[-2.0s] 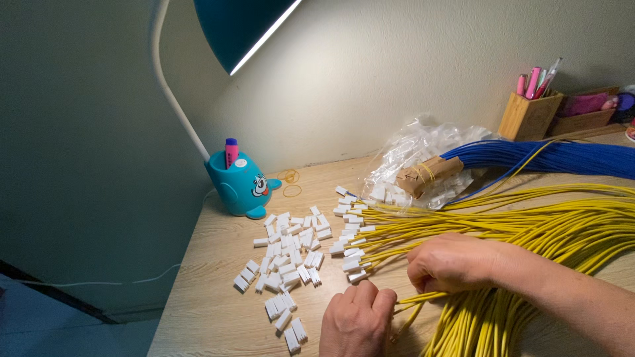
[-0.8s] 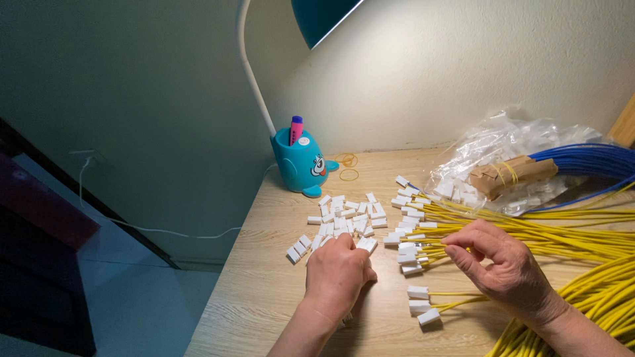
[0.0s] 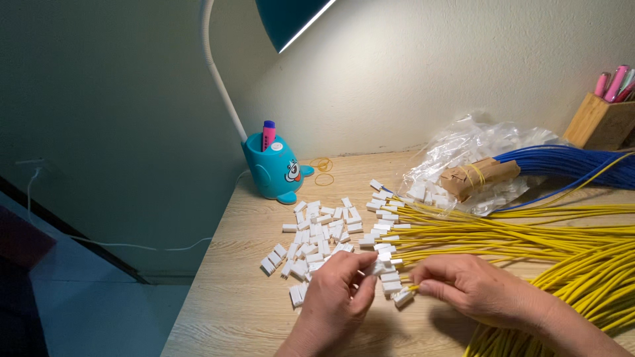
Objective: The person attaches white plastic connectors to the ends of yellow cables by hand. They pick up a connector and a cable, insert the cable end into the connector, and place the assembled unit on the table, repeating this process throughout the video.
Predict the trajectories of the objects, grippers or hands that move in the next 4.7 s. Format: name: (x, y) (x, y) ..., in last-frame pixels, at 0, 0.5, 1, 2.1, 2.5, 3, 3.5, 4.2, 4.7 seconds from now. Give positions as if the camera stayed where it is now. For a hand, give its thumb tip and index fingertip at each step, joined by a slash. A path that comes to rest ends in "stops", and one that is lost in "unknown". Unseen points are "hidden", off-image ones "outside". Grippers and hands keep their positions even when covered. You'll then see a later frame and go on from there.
white plastic connector: (374, 267) (395, 277) (397, 281) (402, 286) (400, 284) (393, 295) (393, 295) hidden hidden
white plastic connector: (306, 307) (306, 307) (306, 307) (306, 307) (306, 307) (308, 305) (309, 302) (384, 274) (394, 280)
yellow cable: (413, 288) (421, 269) (420, 277) (411, 285) (406, 284) (434, 282) (434, 282) hidden hidden
yellow cable: hidden hidden hidden hidden hidden hidden (454, 342) (440, 277) (437, 277)
left hand: (372, 278)/(377, 258) (391, 283)/(396, 273) (393, 288)/(398, 273) (400, 292)/(402, 283) (395, 286)/(396, 275) (312, 313)/(296, 302) (306, 308)/(297, 311) (388, 275)/(379, 265) (396, 288)/(393, 271)
right hand: (419, 288)/(418, 293) (433, 273)/(430, 274) (428, 279)/(429, 280) (412, 287)/(418, 288) (410, 289)/(411, 285) (454, 349)/(461, 345) (456, 337)/(465, 336) (448, 278)/(446, 285) (445, 281)/(446, 287)

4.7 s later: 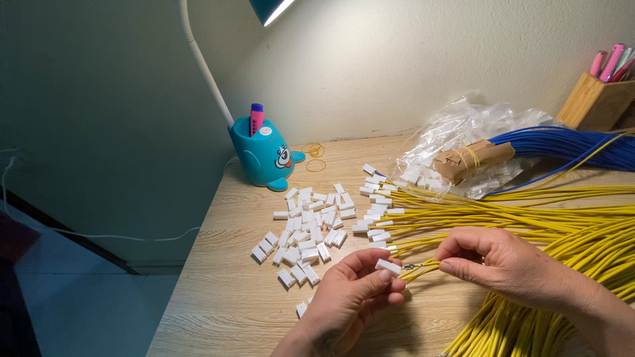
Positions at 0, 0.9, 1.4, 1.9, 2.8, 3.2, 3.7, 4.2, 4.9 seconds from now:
white plastic connector: (389, 267) (394, 274) (405, 276) (405, 272) (426, 349) (426, 349) hidden hidden hidden
white plastic connector: (315, 306) (315, 306) (315, 306) (315, 306) hidden hidden hidden (391, 270) (381, 262)
yellow cable: (433, 263) (432, 272) (428, 274) (420, 272) (443, 329) (443, 329) hidden hidden hidden
left hand: (391, 275)/(388, 257) (398, 281)/(391, 258) (411, 284)/(402, 264) (413, 280)/(399, 270) (320, 330)/(322, 302) (311, 308)/(320, 298) (403, 285)/(396, 288) (398, 274)/(396, 262) (383, 261)/(391, 254)
right hand: (440, 266)/(440, 272) (442, 273)/(445, 275) (435, 278)/(436, 277) (421, 271)/(425, 277) (455, 333)/(458, 333) (462, 345)/(468, 339) (435, 265)/(441, 272) (436, 256)/(437, 269) (438, 262)/(437, 273)

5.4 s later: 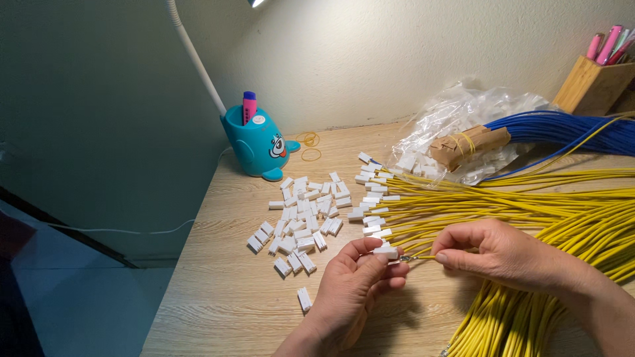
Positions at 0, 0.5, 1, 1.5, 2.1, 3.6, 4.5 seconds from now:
white plastic connector: (386, 253) (385, 252) (391, 249) (399, 259) (403, 262) (417, 271) (416, 326)
yellow cable: (428, 258) (423, 255) (428, 251) (443, 259) (439, 265) (432, 272) (437, 295)
left hand: (386, 252)/(381, 245) (387, 253)/(378, 247) (390, 254)/(383, 242) (400, 255)/(397, 239) (402, 258)/(399, 243) (413, 268)/(412, 256) (295, 317)/(304, 318)
right hand: (437, 258)/(440, 269) (436, 254)/(441, 260) (440, 251)/(444, 256) (455, 251)/(455, 248) (446, 258)/(449, 256) (430, 269)/(435, 270) (456, 338)/(467, 335)

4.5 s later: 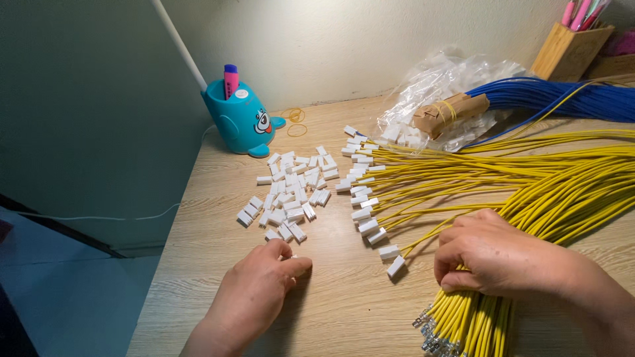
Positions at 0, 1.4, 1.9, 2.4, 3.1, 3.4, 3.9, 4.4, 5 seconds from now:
white plastic connector: hidden (383, 231) (385, 235) (387, 238) (394, 235) (398, 236) (399, 271) hidden hidden
white plastic connector: hidden hidden hidden hidden hidden hidden hidden (329, 233) (377, 238)
yellow cable: (440, 298) (418, 230) (417, 234) (419, 241) (409, 233) (407, 236) (426, 253) hidden hidden
yellow cable: hidden hidden hidden hidden hidden hidden hidden (425, 277) (421, 228)
left hand: (288, 282)/(297, 282) (385, 244)/(388, 221) (387, 244)/(388, 220) (388, 245)/(390, 229) (393, 243)/(395, 230) (396, 243)/(396, 232) (305, 231)/(308, 223) (330, 241)/(324, 237) (377, 249)/(379, 231)
right hand: (440, 291)/(449, 288) (430, 228)/(433, 232) (428, 233)/(429, 234) (431, 237)/(432, 239) (416, 231)/(421, 234) (411, 233)/(416, 236) (445, 289)/(447, 284) (432, 272)/(443, 276) (436, 228)/(432, 230)

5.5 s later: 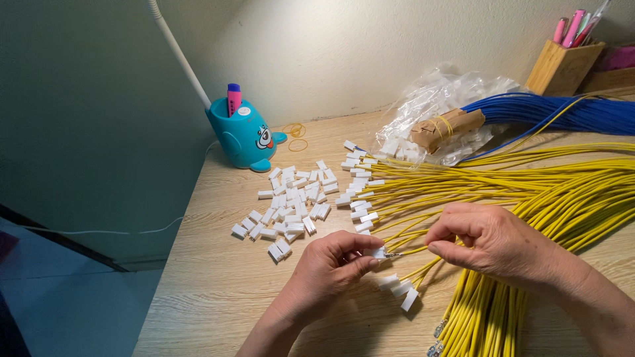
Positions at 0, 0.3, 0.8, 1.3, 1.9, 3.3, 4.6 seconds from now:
white plastic connector: (375, 253) (382, 252) (388, 250) (388, 247) (392, 253) (394, 256) (381, 251)
yellow cable: (417, 250) (414, 249) (407, 249) (403, 249) (404, 253) (402, 257) (394, 251)
left hand: (377, 263)/(381, 246) (380, 261)/(382, 244) (386, 258)/(387, 246) (384, 255)/(387, 243) (388, 260)/(393, 247) (391, 263)/(396, 252) (381, 255)/(382, 246)
right hand: (430, 247)/(430, 250) (428, 246)/(432, 249) (416, 245)/(421, 245) (411, 253)/(409, 248) (408, 254)/(408, 254) (403, 258)/(406, 258) (402, 255)/(403, 255)

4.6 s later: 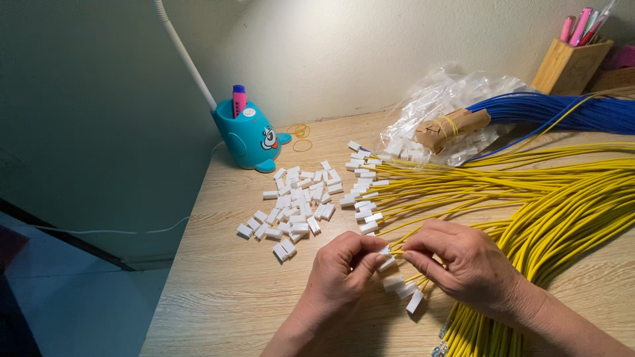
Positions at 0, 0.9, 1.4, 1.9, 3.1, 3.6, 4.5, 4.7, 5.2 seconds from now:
white plastic connector: (385, 252) (394, 242) (394, 242) (394, 242) hidden hidden hidden hidden hidden
white plastic connector: hidden hidden hidden hidden (389, 243) (403, 240) (400, 278) stops
yellow cable: (398, 252) (406, 221) (410, 228) (410, 228) hidden hidden hidden hidden hidden
yellow cable: hidden (440, 278) (440, 278) (426, 263) (424, 232) (420, 236) (428, 257) stops
left hand: (384, 255)/(386, 246) (331, 218)/(323, 215) (333, 221)/(340, 220) (339, 225)/(345, 214) (394, 252)/(393, 231) (402, 248)/(400, 236) (339, 227)/(341, 211) (309, 228)/(322, 220) (310, 230)/(316, 229)
right hand: (406, 255)/(407, 256) (416, 218)/(407, 220) (449, 282)/(445, 281) (426, 259)/(433, 256) (432, 235)/(431, 235) (423, 242)/(419, 239) (427, 251)/(421, 241) (454, 286)/(457, 284) (451, 290)/(461, 291)

